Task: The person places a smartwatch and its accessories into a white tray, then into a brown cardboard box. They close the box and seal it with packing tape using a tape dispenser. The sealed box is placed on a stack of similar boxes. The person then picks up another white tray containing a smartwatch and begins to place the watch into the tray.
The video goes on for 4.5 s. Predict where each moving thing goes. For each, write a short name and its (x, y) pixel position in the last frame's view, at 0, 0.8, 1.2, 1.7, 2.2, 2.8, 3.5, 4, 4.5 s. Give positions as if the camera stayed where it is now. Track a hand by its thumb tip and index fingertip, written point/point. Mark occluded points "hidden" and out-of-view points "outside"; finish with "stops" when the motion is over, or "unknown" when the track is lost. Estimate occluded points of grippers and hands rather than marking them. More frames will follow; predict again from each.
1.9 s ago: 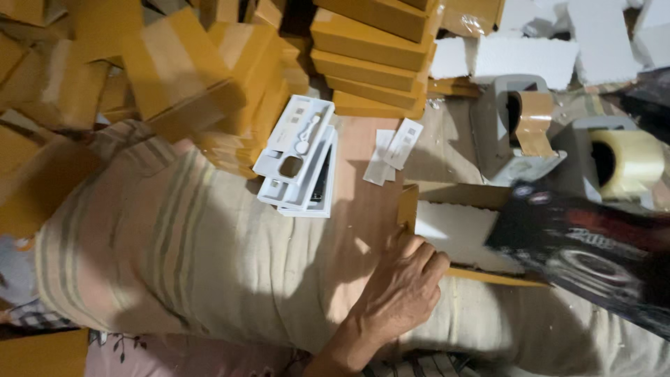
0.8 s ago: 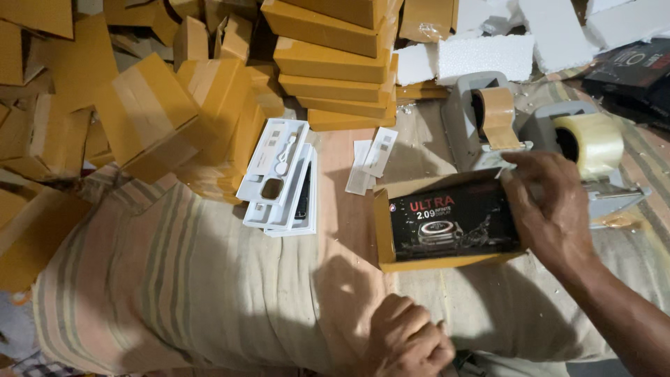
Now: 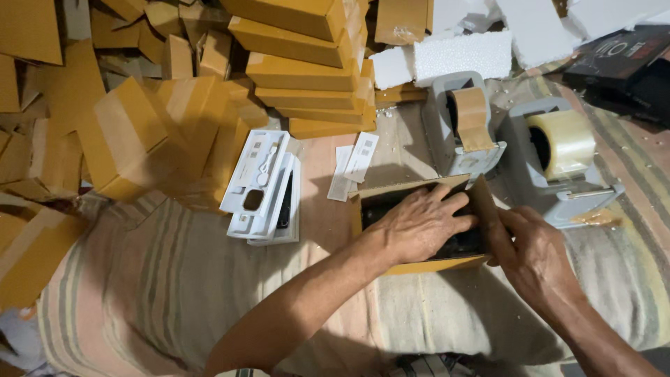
brown cardboard box: (424, 225) (416, 227) (417, 226) (414, 227) (413, 226) (411, 226) (410, 234) (404, 234) (424, 245)
black ULTRA smartwatch box: (419, 222) (411, 224) (403, 225) (403, 225) (403, 225) (403, 225) (403, 225) hidden hidden
left hand: (450, 235)/(468, 227) (410, 235)/(427, 232) (383, 240)/(374, 218) (393, 273)/(380, 250) (389, 266)/(374, 243) (385, 258)/(362, 229) (362, 250)/(350, 213) (326, 304)/(319, 293) (384, 265)/(372, 245)
right hand: (494, 226)/(491, 216) (479, 253)/(472, 236) (459, 251)/(461, 237) (477, 231)/(471, 207) (478, 216)/(446, 199) (484, 223)/(462, 195) (443, 210)/(454, 188) (415, 267)/(404, 199) (411, 286)/(439, 219)

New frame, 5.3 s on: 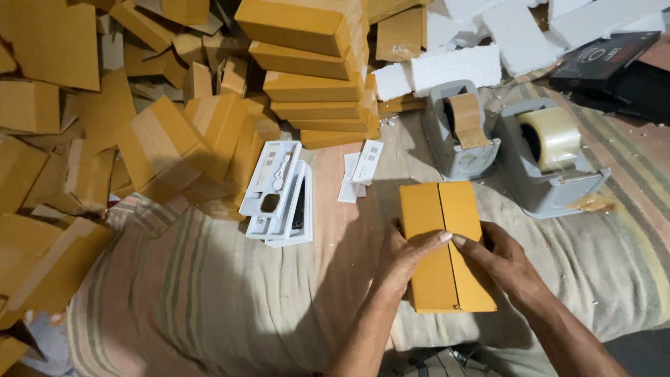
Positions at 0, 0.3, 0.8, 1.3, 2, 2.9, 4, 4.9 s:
brown cardboard box: (447, 246) (458, 259) (460, 271) (442, 250) (435, 228) (481, 244) (494, 212) (491, 215)
left hand: (447, 235)/(435, 218) (454, 253)/(435, 227) (464, 254)/(456, 229) (438, 234)/(430, 222) (420, 200)/(415, 186) (469, 207)/(466, 203) (476, 177)/(469, 183) (474, 179)/(468, 177)
right hand: (460, 238)/(470, 229) (468, 253)/(471, 226) (462, 281)/(477, 232) (468, 314)/(487, 264) (471, 370)/(474, 366) (543, 186)/(659, 139) (482, 133)/(493, 127) (499, 135)/(502, 142)

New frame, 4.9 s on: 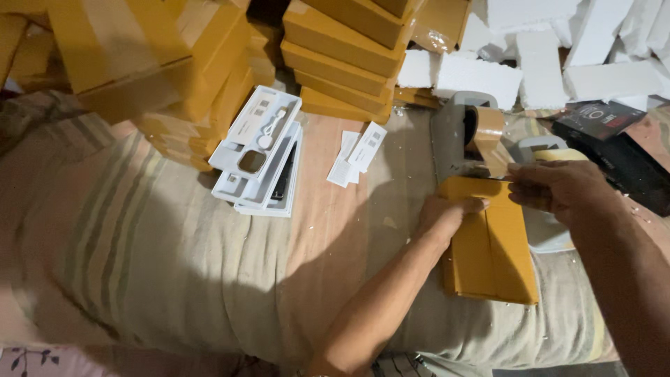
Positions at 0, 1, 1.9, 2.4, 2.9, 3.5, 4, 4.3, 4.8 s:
brown cardboard box: (488, 241) (510, 273) (509, 273) (508, 275) (507, 274) (508, 258) (522, 222) (515, 225) (511, 228)
roll of brown packing tape: (485, 129) (484, 130) (486, 130) (486, 131) (486, 129) (502, 125) (529, 124) stops
left hand: (486, 202)/(474, 196) (509, 234)/(498, 223) (505, 236)/(478, 226) (505, 238)/(476, 226) (500, 241)/(470, 228) (515, 214)/(492, 204) (537, 197)/(520, 176) (527, 192)/(504, 177) (506, 187)/(485, 187)
right hand: (521, 165)/(519, 172) (525, 205)/(544, 206) (519, 215)/(540, 214) (513, 216)/(538, 214) (504, 229)/(549, 234) (516, 209)/(512, 203) (541, 199)/(556, 178) (560, 189)/(553, 184) (556, 199)/(545, 190)

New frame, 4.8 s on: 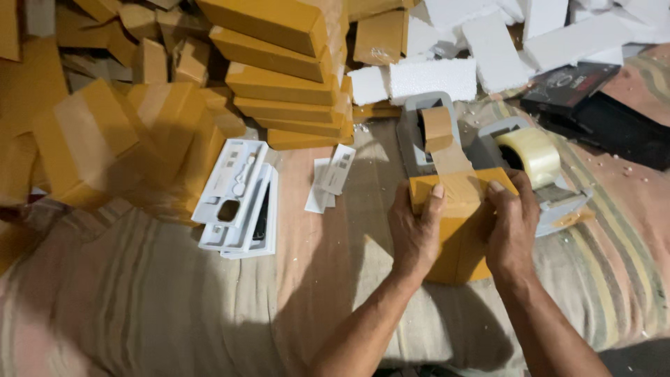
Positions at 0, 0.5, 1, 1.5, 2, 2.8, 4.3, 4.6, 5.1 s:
brown cardboard box: (462, 225) (458, 224) (464, 221) (464, 224) (461, 223) (479, 263) (471, 266) stops
left hand: (439, 189)/(431, 190) (435, 192)/(428, 191) (476, 214)/(437, 187) (474, 216)/(439, 188) (473, 216)/(438, 190) (470, 324)/(451, 251) (428, 221)/(417, 206) stops
right hand: (495, 189)/(491, 180) (473, 177)/(499, 168) (501, 188)/(525, 173) (450, 179)/(480, 136) (464, 156)/(478, 143) (523, 245)/(509, 230) (500, 231)/(498, 221) stops

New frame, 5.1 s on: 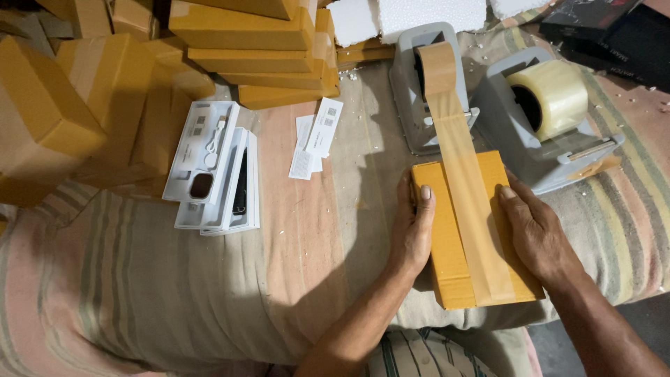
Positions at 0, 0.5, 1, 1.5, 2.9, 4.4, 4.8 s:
brown cardboard box: (474, 230) (476, 230) (473, 226) (465, 228) (470, 228) (470, 212) (483, 198)
left hand: (426, 189)/(413, 167) (427, 190)/(412, 167) (431, 190)/(414, 164) (432, 194)/(412, 171) (431, 195)/(414, 168) (463, 187)/(432, 152) (479, 209)/(447, 149)
right hand: (509, 191)/(509, 177) (511, 191)/(510, 174) (447, 289)/(483, 214) (419, 232)/(453, 158) (429, 322)/(462, 243) (486, 151)/(505, 123) (486, 177)/(529, 122)

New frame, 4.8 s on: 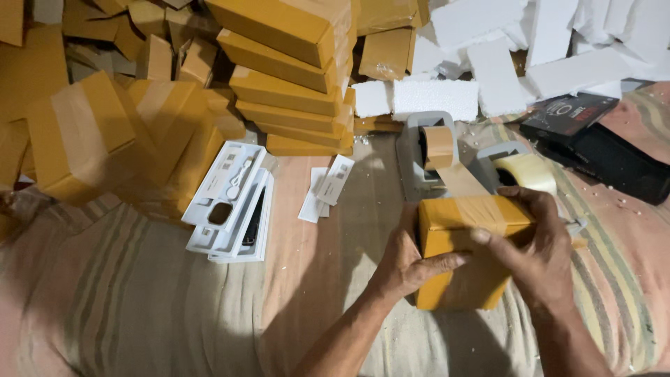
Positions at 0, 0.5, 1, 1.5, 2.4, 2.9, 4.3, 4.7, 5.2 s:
brown cardboard box: (471, 251) (472, 257) (475, 262) (475, 241) (493, 276) (471, 283) (485, 278) stops
left hand: (467, 258)/(443, 207) (468, 270)/(442, 219) (474, 273)/(446, 221) (470, 270)/(449, 213) (434, 245)/(423, 226) (439, 268)/(416, 232) (437, 243)/(423, 228) (436, 245)/(422, 229) (444, 247)/(426, 231)
right hand: (474, 234)/(509, 195) (465, 233)/(512, 201) (484, 211)/(502, 203) (535, 186)/(534, 184) (522, 248)/(500, 251) (505, 272)/(494, 263) (533, 273)/(530, 268) (536, 273)/(528, 267) (540, 279)/(528, 259)

